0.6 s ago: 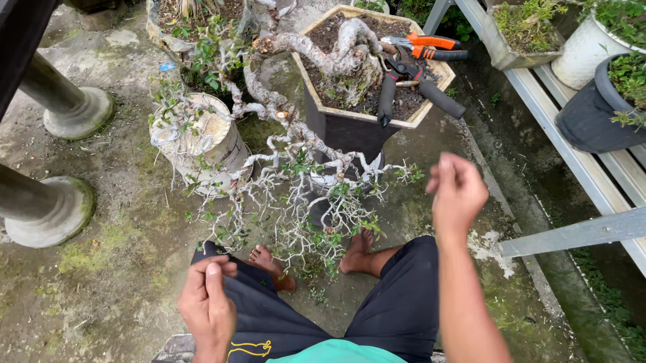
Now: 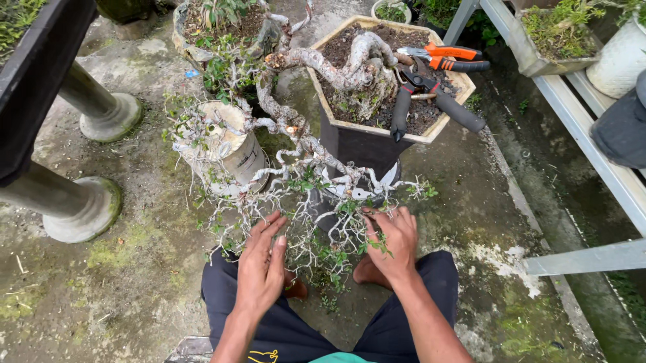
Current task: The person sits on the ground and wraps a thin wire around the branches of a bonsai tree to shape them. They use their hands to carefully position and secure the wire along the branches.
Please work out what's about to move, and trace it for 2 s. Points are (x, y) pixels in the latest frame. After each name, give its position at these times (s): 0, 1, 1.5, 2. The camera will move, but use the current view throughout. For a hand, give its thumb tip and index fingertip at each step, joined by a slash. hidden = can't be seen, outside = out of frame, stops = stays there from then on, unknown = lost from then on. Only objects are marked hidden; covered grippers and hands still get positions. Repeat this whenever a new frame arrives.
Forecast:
left hand: (282, 240)/(286, 219) (301, 190)/(306, 180) (291, 217)/(299, 203) (262, 251)/(257, 250)
right hand: (367, 218)/(371, 212) (429, 232)/(422, 225) unknown

